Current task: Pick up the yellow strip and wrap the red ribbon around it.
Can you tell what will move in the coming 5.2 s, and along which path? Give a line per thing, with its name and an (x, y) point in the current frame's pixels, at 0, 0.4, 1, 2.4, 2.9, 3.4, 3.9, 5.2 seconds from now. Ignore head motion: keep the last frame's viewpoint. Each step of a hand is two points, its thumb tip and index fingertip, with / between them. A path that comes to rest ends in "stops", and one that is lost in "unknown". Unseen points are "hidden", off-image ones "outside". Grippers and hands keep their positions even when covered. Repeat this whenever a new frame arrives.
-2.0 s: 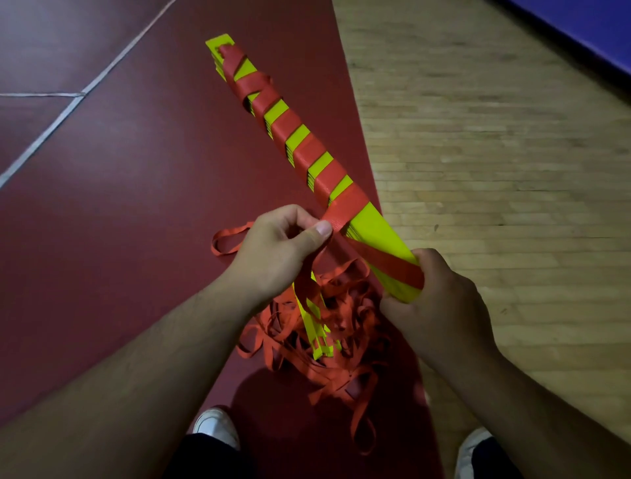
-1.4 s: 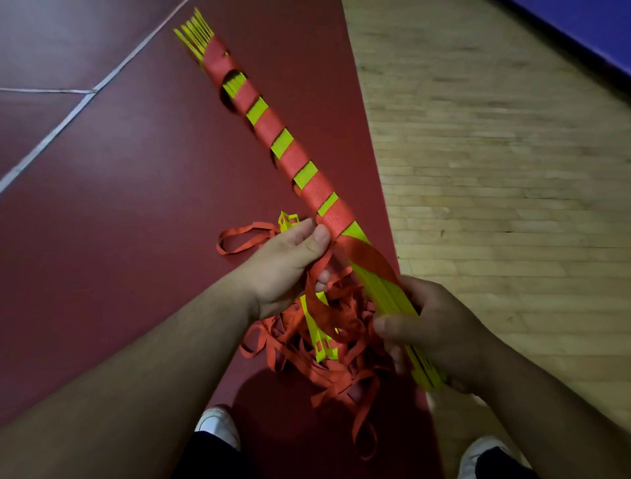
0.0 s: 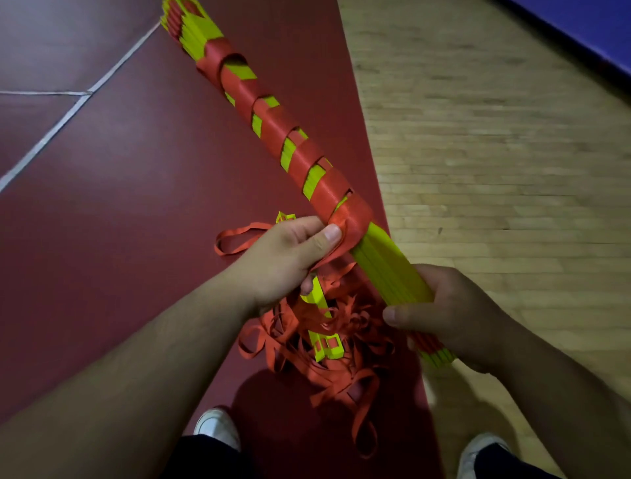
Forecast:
bundle of yellow strips wrapped in red ribbon: (315, 178) (338, 180) (340, 167) (337, 181) (351, 186) (332, 191) (310, 182) (300, 188)
long red ribbon: (340, 241) (336, 237) (342, 229) (360, 241) (356, 235) (346, 239) (334, 254) (330, 250)
left hand: (342, 226)/(332, 250) (324, 233)/(319, 239) (341, 235)/(331, 267) (372, 252)/(364, 250) (353, 245)/(345, 237) (346, 240)/(352, 255) (346, 224)/(343, 230) (343, 261)/(342, 295)
right hand: (382, 317)/(382, 296) (384, 305)/(390, 289) (388, 297)/(400, 286) (397, 301)/(417, 283) (407, 294)/(421, 270) (389, 311)/(388, 297) (379, 305)/(367, 277) (369, 313)/(372, 301)

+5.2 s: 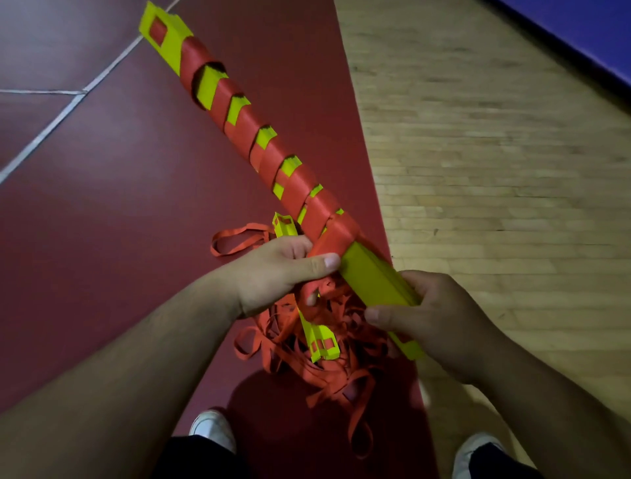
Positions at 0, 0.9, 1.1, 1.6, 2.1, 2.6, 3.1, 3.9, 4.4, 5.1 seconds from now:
bundle of yellow strips wrapped in red ribbon: (296, 188) (306, 166) (292, 190) (287, 150) (330, 141) (350, 160) (362, 151) (382, 180) (318, 205) (310, 185)
long red ribbon: (325, 249) (336, 234) (328, 240) (352, 234) (341, 238) (349, 235) (364, 244) (352, 255) (338, 258) (347, 246)
left hand: (338, 260)/(337, 294) (355, 225)/(338, 249) (356, 249)/(353, 258) (387, 253)/(379, 249) (360, 262)/(341, 252) (347, 248)/(342, 247) (357, 254)/(352, 256) (344, 271)/(352, 275) (338, 194)/(370, 213) (351, 229)/(339, 267)
right hand: (364, 311)/(366, 300) (371, 305)/(389, 288) (372, 333)/(363, 296) (388, 281)/(402, 276) (386, 290)/(389, 278) (405, 290)/(421, 297) (413, 289)/(422, 293) (430, 264)/(383, 281) (396, 302)/(352, 336) (385, 311)/(389, 308)

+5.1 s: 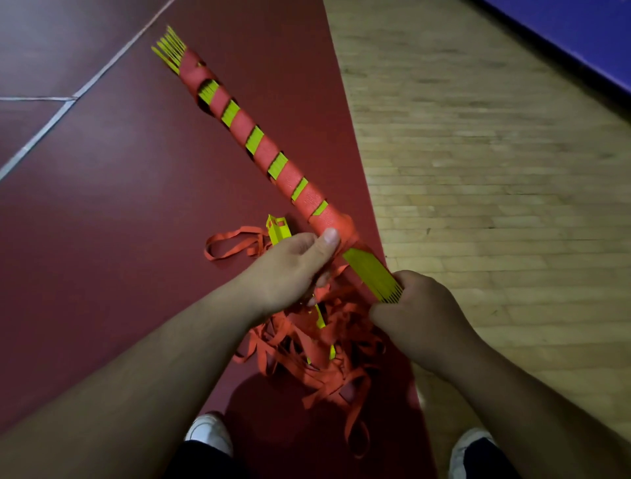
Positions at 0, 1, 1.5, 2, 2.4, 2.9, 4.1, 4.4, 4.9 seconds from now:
bundle of yellow strips wrapped in red ribbon: (298, 188) (305, 190) (325, 195) (315, 187) (337, 204) (314, 195) (286, 176) (312, 174) (305, 207)
long red ribbon: (335, 247) (326, 258) (333, 258) (334, 259) (332, 260) (328, 257) (314, 275) (319, 267) (317, 276)
left hand: (339, 229)/(328, 267) (344, 238)/(347, 244) (343, 229)/(357, 244) (341, 236)/(358, 240) (344, 235)/(353, 255) (339, 221)/(353, 245) (358, 243)/(340, 255) (340, 231)/(346, 242) (356, 248)/(347, 256)
right hand: (374, 310)/(379, 306) (345, 323)/(350, 305) (350, 305)/(366, 302) (360, 320)/(351, 318) (348, 295)/(350, 301) (389, 289)/(359, 295) (342, 312)/(346, 299) (342, 292)/(338, 302) (372, 289)/(358, 300)

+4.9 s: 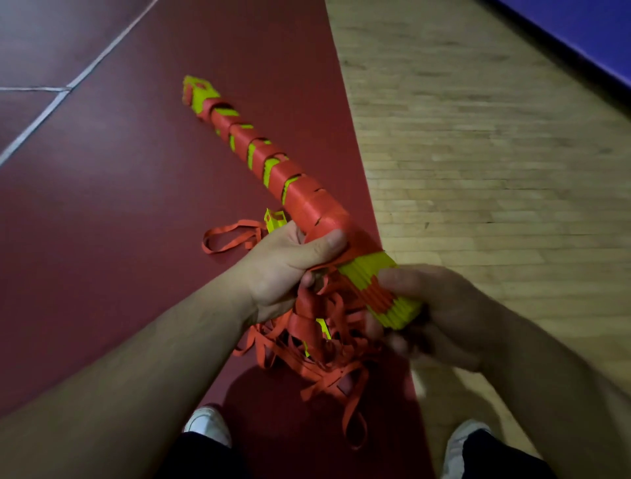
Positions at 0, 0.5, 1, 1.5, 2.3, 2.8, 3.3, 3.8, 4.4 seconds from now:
bundle of yellow strips wrapped in red ribbon: (304, 198) (311, 211) (319, 240) (268, 222) (355, 244) (363, 245) (380, 247) (364, 227) (366, 228)
long red ribbon: (315, 269) (320, 265) (323, 264) (315, 256) (331, 276) (344, 269) (332, 276) (348, 264) (342, 258)
left hand: (355, 240)/(346, 249) (339, 221)/(339, 242) (332, 264)/(324, 291) (319, 249)/(307, 277) (350, 257)/(370, 281) (350, 281)/(365, 294) (334, 302)/(353, 295) (352, 264)/(367, 281) (350, 250)/(346, 277)
right hand: (372, 281)/(357, 293) (366, 267)/(373, 251) (409, 228)/(399, 256) (434, 212)/(401, 249) (391, 243)/(390, 231) (430, 226)/(424, 225) (417, 227)/(432, 231) (458, 207)/(444, 218) (459, 206)/(441, 220)

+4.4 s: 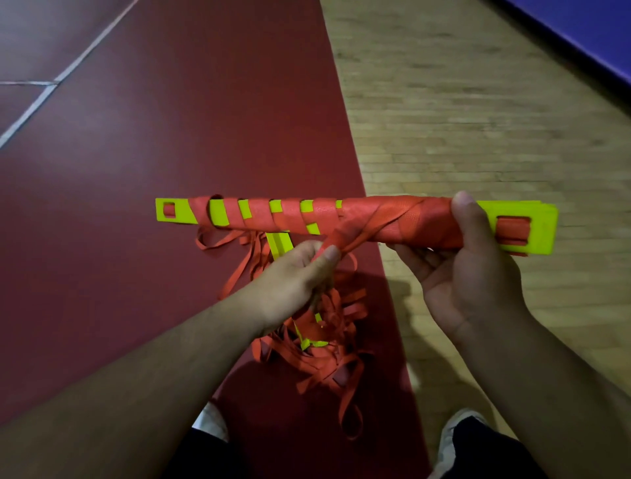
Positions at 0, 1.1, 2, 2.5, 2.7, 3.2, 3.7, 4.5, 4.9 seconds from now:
bundle of yellow strips wrapped in red ribbon: (357, 219) (357, 234) (385, 247) (382, 248) (370, 261) (352, 285) (358, 287) (377, 290) (385, 288)
long red ribbon: (333, 249) (317, 261) (352, 266) (354, 268) (347, 279) (361, 295) (367, 297) (385, 296) (392, 292)
left hand: (341, 241)/(337, 268) (330, 226)/(345, 264) (350, 293)/(341, 290) (354, 277)/(313, 276) (353, 314)/(342, 262) (357, 333)/(371, 317) (366, 342)/(380, 331) (327, 315)/(362, 327) (349, 304)/(358, 303)
right hand: (449, 196)/(431, 210) (385, 249)/(393, 215) (422, 211)/(426, 215) (424, 208)/(424, 212) (409, 219)/(405, 220) (395, 224)/(390, 220) (413, 225)/(396, 222) (436, 219)/(416, 213) (449, 213)/(424, 204)

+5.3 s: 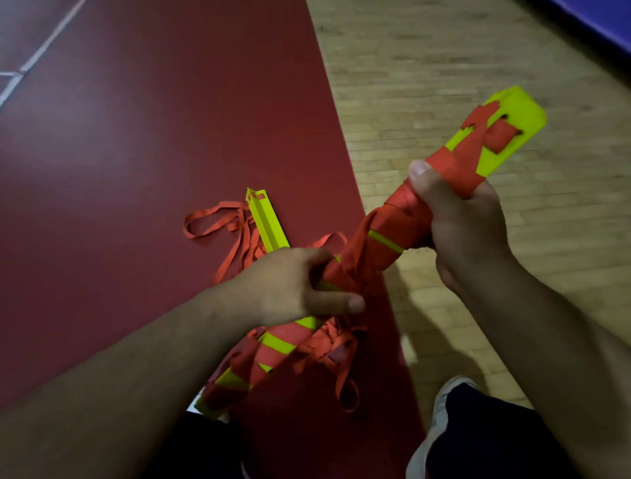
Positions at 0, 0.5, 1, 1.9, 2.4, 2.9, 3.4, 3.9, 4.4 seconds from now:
bundle of yellow strips wrapped in red ribbon: (373, 247) (383, 250) (377, 239) (401, 234) (394, 230) (398, 234) (403, 234) stops
long red ribbon: (353, 269) (350, 284) (341, 278) (351, 287) (345, 286) (350, 277) (368, 311) (383, 308) (362, 312)
left hand: (363, 304)/(340, 286) (362, 330)/(358, 304) (360, 298)/(327, 299) (369, 329)/(357, 304) (355, 321)/(342, 308) (361, 318)/(330, 301) (388, 338)/(365, 333) (399, 350)/(356, 325) (372, 352)/(370, 335)
right hand: (415, 163)/(416, 172) (392, 191)/(390, 177) (417, 157)/(410, 172) (412, 173)/(407, 173) (414, 169)/(414, 172) (419, 159)/(415, 175) (397, 168)/(387, 185) (376, 170)/(387, 209) (392, 185)/(377, 170)

